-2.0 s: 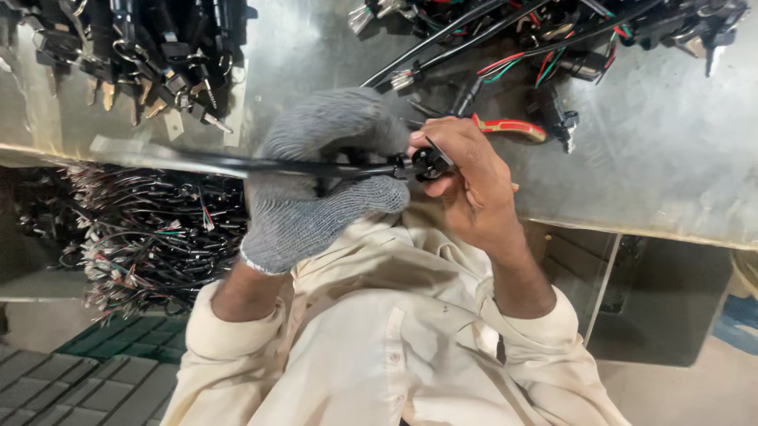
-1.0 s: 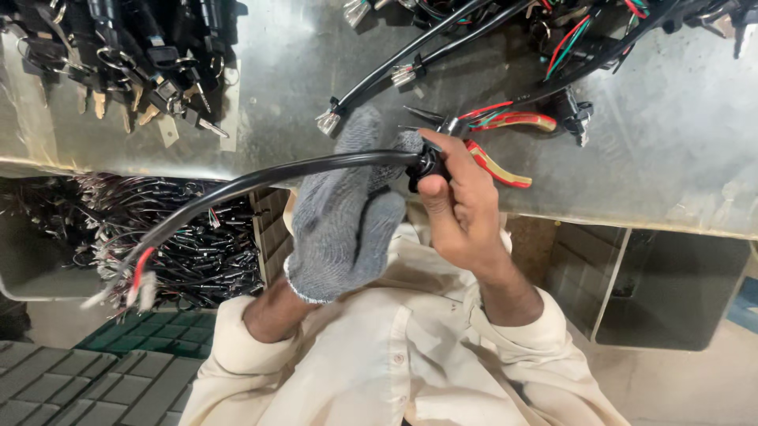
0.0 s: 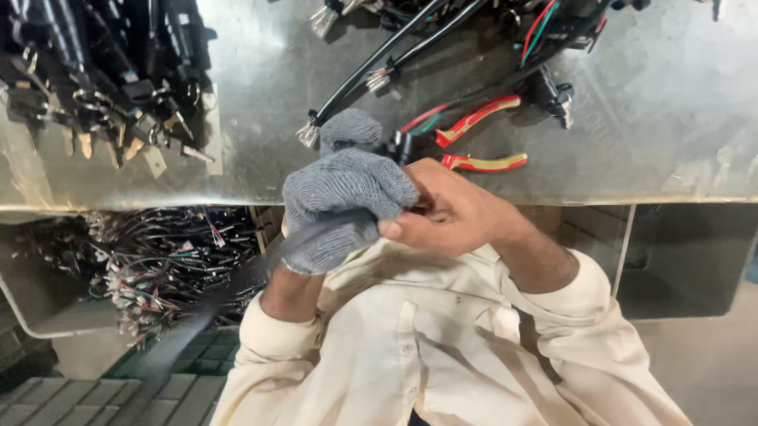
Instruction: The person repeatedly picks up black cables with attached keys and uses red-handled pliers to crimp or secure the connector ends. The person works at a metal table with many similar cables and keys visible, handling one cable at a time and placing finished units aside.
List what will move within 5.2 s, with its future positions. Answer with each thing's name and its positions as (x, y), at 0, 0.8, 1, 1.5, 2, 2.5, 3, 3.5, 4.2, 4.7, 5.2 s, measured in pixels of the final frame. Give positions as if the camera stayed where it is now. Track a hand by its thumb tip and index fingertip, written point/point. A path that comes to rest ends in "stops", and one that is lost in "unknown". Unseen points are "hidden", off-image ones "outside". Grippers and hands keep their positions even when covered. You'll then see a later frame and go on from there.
red-handled needle-nose pliers: (456, 147) (485, 154) (643, 154) (501, 171) (495, 169) (496, 179) (503, 186) (494, 170) (690, 54) outside outside
black key-switch cable: (296, 243) (305, 60) (454, 98) (528, 122) (508, 108) (522, 113) (548, 101) (584, 149) (346, 64) (401, 91) (401, 91)
black key-switch cable: (503, 85) (503, 85) (503, 85) (503, 85) (503, 85) (503, 85) (503, 85) (503, 85) (503, 85) (593, 147) (503, 143)
left hand: (397, 226)/(397, 207) (329, 110)/(317, 77) (425, 166)/(451, 134) (448, 186)/(455, 135) (455, 174)/(461, 128) (477, 214)/(451, 141) (441, 193)/(456, 156) (516, 261)/(524, 153) (368, 165)/(368, 93) (445, 130)/(355, 17) (471, 152)/(452, 120)
right hand: (390, 232)/(394, 222) (457, 184)/(495, 138) (534, 170)/(532, 155) (454, 165)/(476, 140) (446, 149)/(493, 142) (458, 177)/(478, 153) (480, 193)/(497, 158) (436, 184)/(486, 168) (577, 89)/(686, 27) (558, 155)/(557, 156) (514, 149)/(511, 142)

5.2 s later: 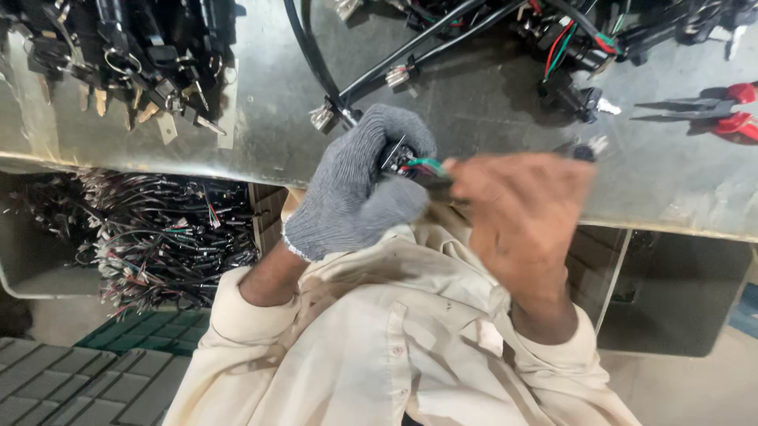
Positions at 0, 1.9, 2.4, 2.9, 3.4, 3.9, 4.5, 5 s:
black key-switch cable: (448, 180) (577, 269) (348, 193) (362, 226) (388, 194) (373, 134) (362, 242) (436, 92)
left hand: (426, 182)/(414, 150) (514, 274)/(513, 238) (440, 199)/(422, 163) (453, 230)/(441, 182) (470, 219)/(456, 138) (462, 221)/(457, 177) (443, 259)/(451, 237) (460, 188)/(464, 136)
right hand: (472, 181)/(468, 175) outside (440, 201)/(480, 165) (461, 204)/(464, 175) (465, 215)/(474, 180) (461, 205)/(444, 212) (442, 261)/(405, 229) (473, 253)/(469, 167)

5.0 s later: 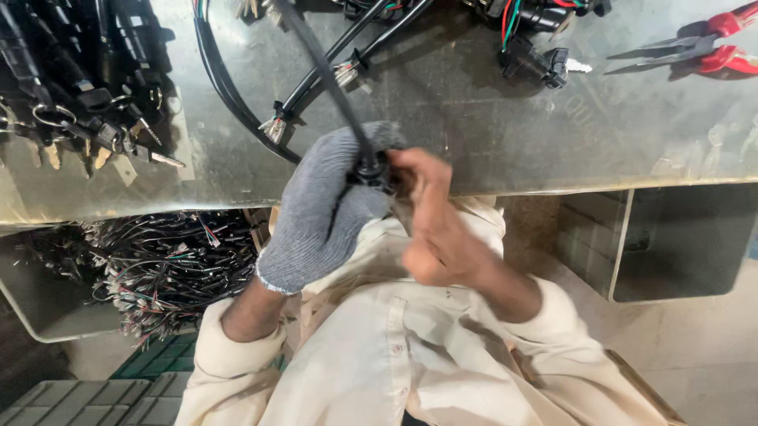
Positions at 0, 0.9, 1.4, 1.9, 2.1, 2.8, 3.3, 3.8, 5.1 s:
red-handled needle-nose pliers: (708, 46) (657, 184) (430, 196) (430, 192) (431, 188) (447, 211) (437, 227) hidden (459, 103)
black key-switch cable: (338, 95) (400, 119) (430, 147) (420, 159) (401, 130) (476, 143) (485, 150) (486, 170) hidden
left hand: (384, 186)/(377, 133) (355, 197)/(363, 132) (347, 234)/(345, 166) (418, 241)/(406, 130) (410, 258)/(365, 162) (363, 236)/(375, 183) (366, 234)/(378, 177) (421, 303)/(409, 201) (153, 133)/outside
right hand: (417, 246)/(410, 157) (661, 185)/(586, 174) (394, 185)/(400, 166) (375, 189)/(412, 172) (401, 203)/(401, 173) (422, 201)/(431, 190) (417, 229)/(419, 200) (380, 213)/(410, 194) outside

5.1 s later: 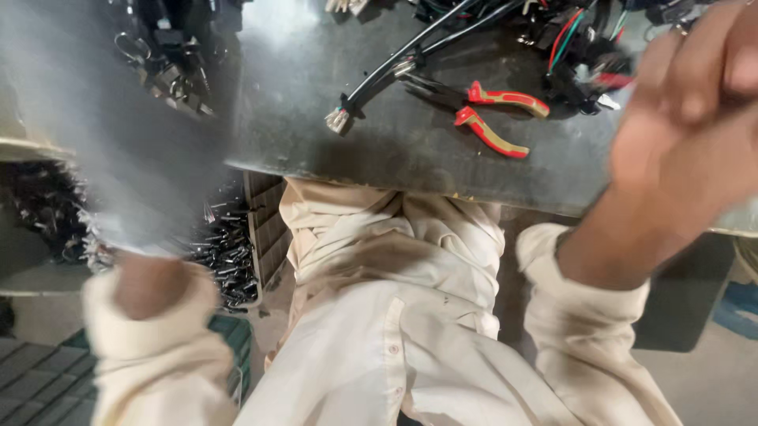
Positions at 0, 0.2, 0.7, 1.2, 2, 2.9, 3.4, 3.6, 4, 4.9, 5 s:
black key-switch cable: (622, 78) (581, 188) (446, 212) (374, 145) (548, 245) (341, 167) (371, 136) (355, 141) (349, 165) (378, 113) (394, 111)
left hand: (257, 52)/outside (518, 240)/(513, 147) (419, 182)/(427, 160) (433, 191)/(431, 150) (477, 268)/(476, 257) (432, 199)/(395, 169) (447, 198)/(428, 131) (444, 186)/(426, 136) (441, 188)/(439, 163) (432, 184)/(408, 128) (448, 179)/(426, 121)
right hand: (742, 27)/(706, 22) (699, 167)/(646, 172) (461, 225)/(451, 215) (465, 214)/(477, 166) outside/(730, 201) (443, 187)/(447, 155) (449, 198)/(455, 164) (443, 192)/(448, 160) (447, 179)/(454, 149) (452, 181)/(444, 158) (447, 181)/(440, 171)

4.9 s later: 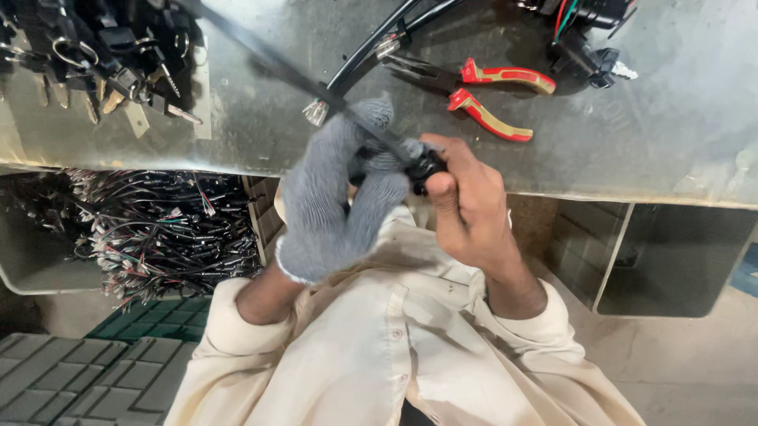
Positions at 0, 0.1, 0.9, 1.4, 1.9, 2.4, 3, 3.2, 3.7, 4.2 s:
red-handled needle-nose pliers: (467, 86) (467, 86) (467, 86) (467, 86) (535, 135) (456, 177) (451, 175) (458, 187) (459, 192) (429, 182)
black key-switch cable: (343, 109) (360, 105) (341, 235) (368, 70) (460, 96) (492, 153) (480, 129) (489, 125) (505, 121) (517, 211)
left hand: (408, 183)/(377, 124) (422, 178)/(393, 118) (415, 239)/(423, 219) (374, 149)/(382, 100) (425, 198)/(416, 146) (429, 241)/(411, 137) (427, 217)/(399, 145) (417, 215)/(404, 152) (401, 201)/(415, 155) (426, 282)/(442, 190)
right hand: (429, 179)/(423, 150) (425, 178)/(420, 164) (428, 242)/(399, 200) (394, 175)/(438, 93) (509, 149)/(484, 132) (418, 162)/(458, 156) (422, 163)/(441, 156) (431, 169)/(450, 165) (439, 190)/(449, 165) (384, 179)/(426, 176)

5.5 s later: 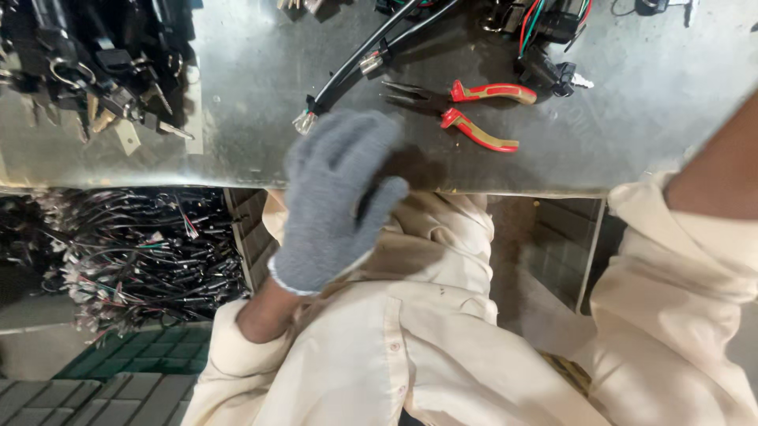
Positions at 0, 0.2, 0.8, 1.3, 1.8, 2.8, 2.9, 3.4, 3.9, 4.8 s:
black key-switch cable: hidden hidden (404, 304) (410, 225) (522, 304) (345, 161) (331, 141) (351, 143) (406, 105) (368, 152)
left hand: (408, 172)/(392, 108) (484, 215)/(482, 151) (430, 175)/(439, 148) (396, 215)/(386, 177) (516, 354)/(526, 327) (408, 184)/(401, 151) (411, 183)/(390, 139) (437, 185)/(399, 117) (451, 204)/(430, 134) (449, 198)/(453, 185)

